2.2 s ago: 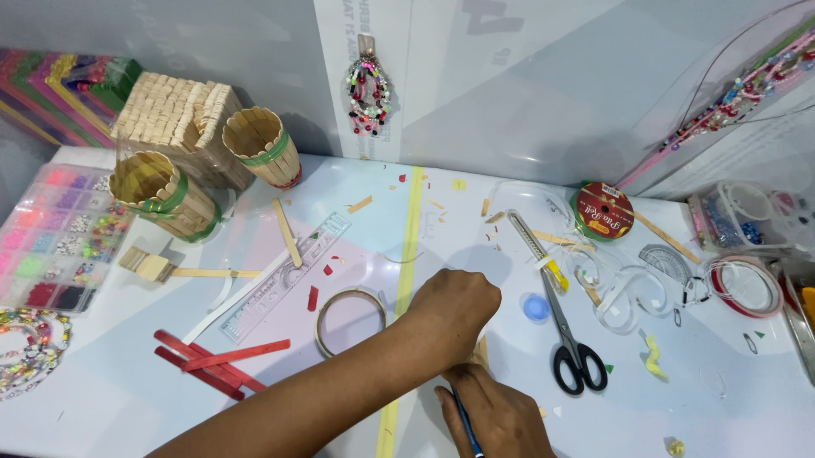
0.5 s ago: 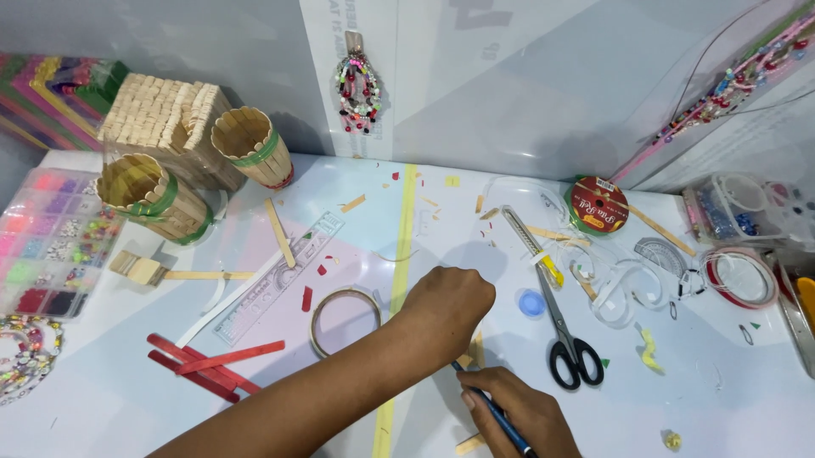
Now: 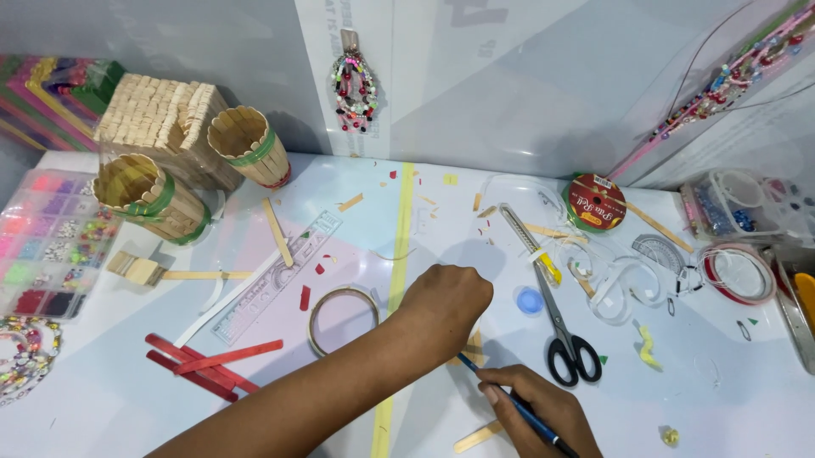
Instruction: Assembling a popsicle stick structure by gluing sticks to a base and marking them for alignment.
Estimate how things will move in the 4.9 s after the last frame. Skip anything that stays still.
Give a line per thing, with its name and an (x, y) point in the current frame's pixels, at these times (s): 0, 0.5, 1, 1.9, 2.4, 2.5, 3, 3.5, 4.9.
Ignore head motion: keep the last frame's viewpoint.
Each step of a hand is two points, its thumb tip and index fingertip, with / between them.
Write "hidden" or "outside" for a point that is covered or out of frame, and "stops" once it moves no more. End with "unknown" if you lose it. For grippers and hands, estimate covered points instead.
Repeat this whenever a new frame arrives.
blue pencil: (522, 411) (522, 407) (523, 403) (543, 370) (513, 415) (510, 418) (499, 421) (494, 424) (490, 425)
right hand: (488, 390)/(473, 381) (490, 389)/(473, 378) (495, 386)/(477, 376) (515, 364)/(502, 358) (482, 398)/(469, 377) (477, 397)/(466, 377) (470, 397)/(458, 377) (467, 400)/(455, 380) (466, 403)/(457, 383)

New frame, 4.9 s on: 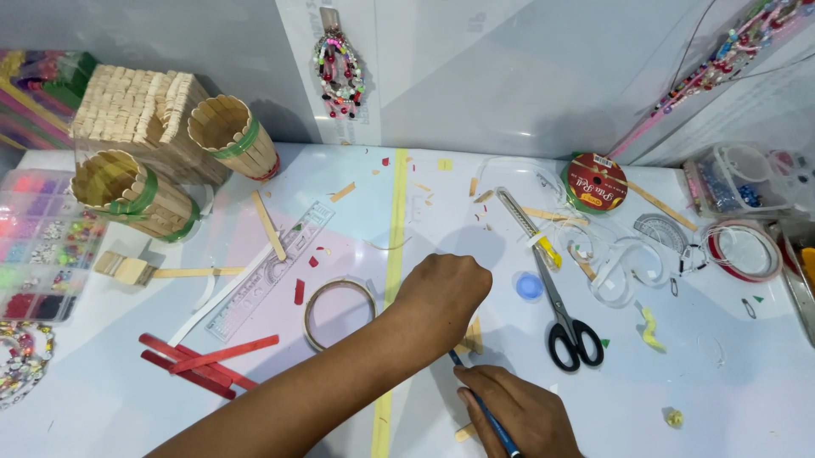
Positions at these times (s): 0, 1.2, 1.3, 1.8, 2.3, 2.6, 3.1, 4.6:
blue pencil: (489, 415) (539, 364) (541, 360) (547, 331) (551, 306) (551, 294) (550, 282) (517, 284)
left hand: (429, 304)/(454, 314) (433, 303)/(456, 312) (434, 303)/(456, 313) (436, 305)/(457, 312) (433, 307)/(457, 312) (432, 305)/(457, 313) (440, 304)/(459, 300) (440, 314)/(456, 293)
right hand: (465, 394)/(455, 373) (510, 356)/(493, 350) (515, 353)/(498, 346) (524, 326)/(512, 326) (531, 301)/(517, 323) (533, 290)/(522, 306) (533, 279)/(523, 286) (517, 293)/(519, 264)

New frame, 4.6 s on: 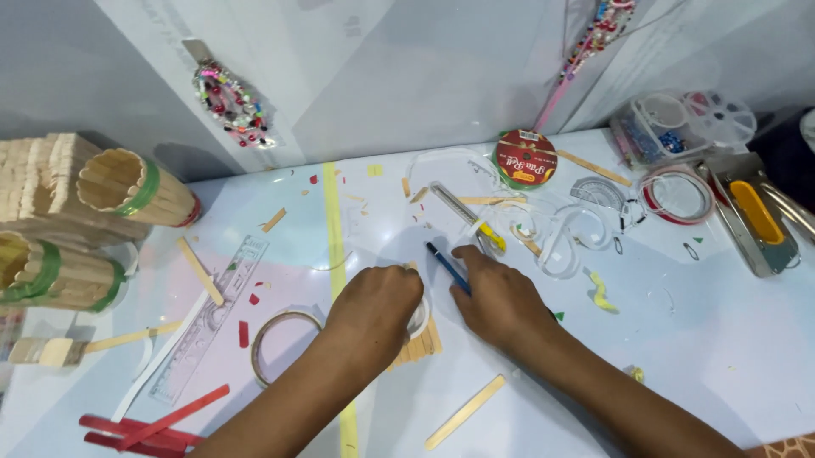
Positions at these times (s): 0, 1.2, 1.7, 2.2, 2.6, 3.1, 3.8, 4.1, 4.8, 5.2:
blue pencil: (458, 279) (468, 299) (468, 299) (468, 299) (463, 294) (497, 345) (482, 372) (478, 379) stops
left hand: (385, 326)/(397, 301) (390, 333)/(396, 305) (391, 326)/(403, 299) (391, 319)/(407, 312) (388, 319)/(404, 314) (390, 327)/(406, 329) stops
right hand: (459, 288)/(459, 257) (441, 338)/(413, 261) (443, 335)/(416, 262) (456, 295)/(459, 284) (470, 306)/(482, 307) (472, 338)/(461, 321) (457, 359)/(449, 340) (453, 364)/(446, 345) (456, 369)/(446, 351) (452, 364)/(442, 344)

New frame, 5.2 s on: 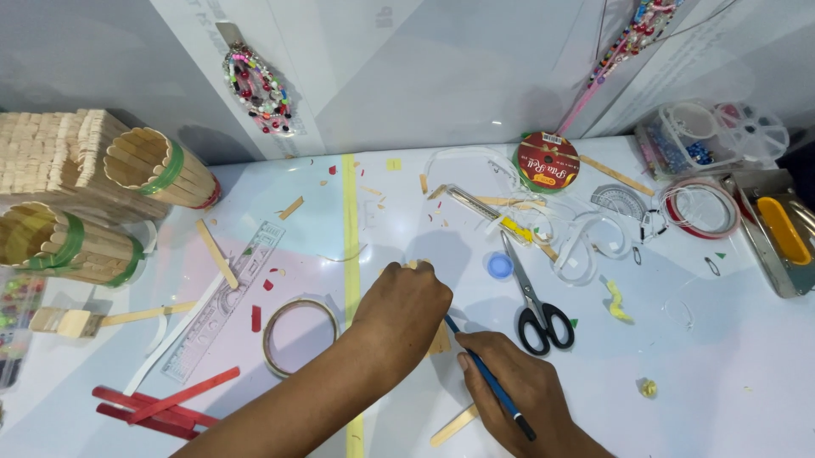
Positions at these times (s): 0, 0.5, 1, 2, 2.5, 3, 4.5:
blue pencil: (489, 377) (486, 385) (525, 312) (501, 240) (506, 276) (507, 276) (537, 282)
right hand: (466, 360)/(457, 339) (463, 368)/(455, 346) (496, 313)/(489, 304) (476, 251)/(476, 262) (485, 276)/(471, 278) (485, 276)/(472, 277) (502, 279)/(490, 273)

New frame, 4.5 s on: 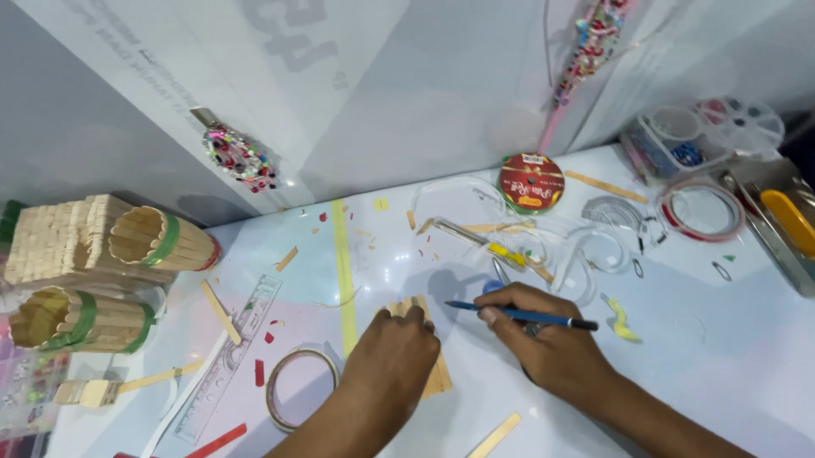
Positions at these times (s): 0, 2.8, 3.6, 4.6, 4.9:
blue pencil: (522, 314) (335, 280) (361, 266) (399, 261) (417, 266)
left hand: (405, 369)/(418, 356) (429, 374)/(454, 339) (416, 372)/(436, 352) (457, 390)/(456, 353) (448, 365)/(431, 351)
right hand: (485, 314)/(474, 308) (325, 300)/(337, 315) (354, 287)/(352, 296) (386, 284)/(380, 290) (401, 286)/(391, 291)

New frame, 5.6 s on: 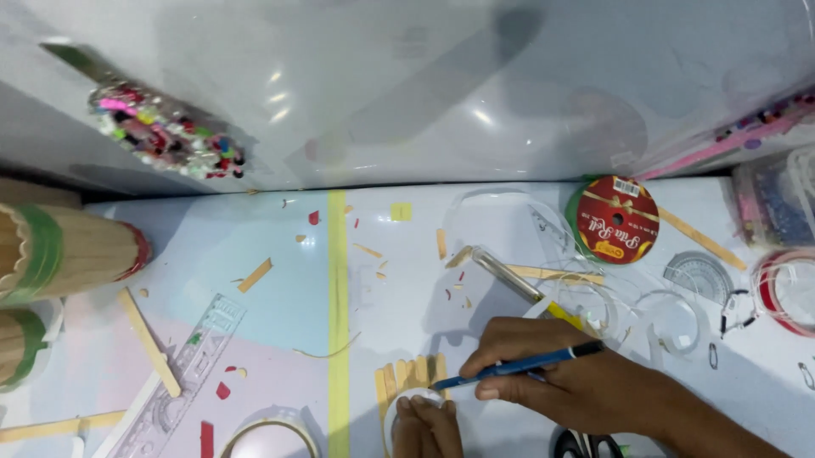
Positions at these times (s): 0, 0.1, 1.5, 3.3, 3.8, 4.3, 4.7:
blue pencil: (517, 365) (514, 354) (469, 323) (330, 349) (340, 354) (337, 353) (417, 323)
right hand: (479, 388)/(462, 381) (482, 380)/(465, 374) (461, 364)/(466, 364) (315, 389)/(322, 397) (326, 393)/(330, 402) (323, 392)/(327, 402) (400, 358)/(389, 352)

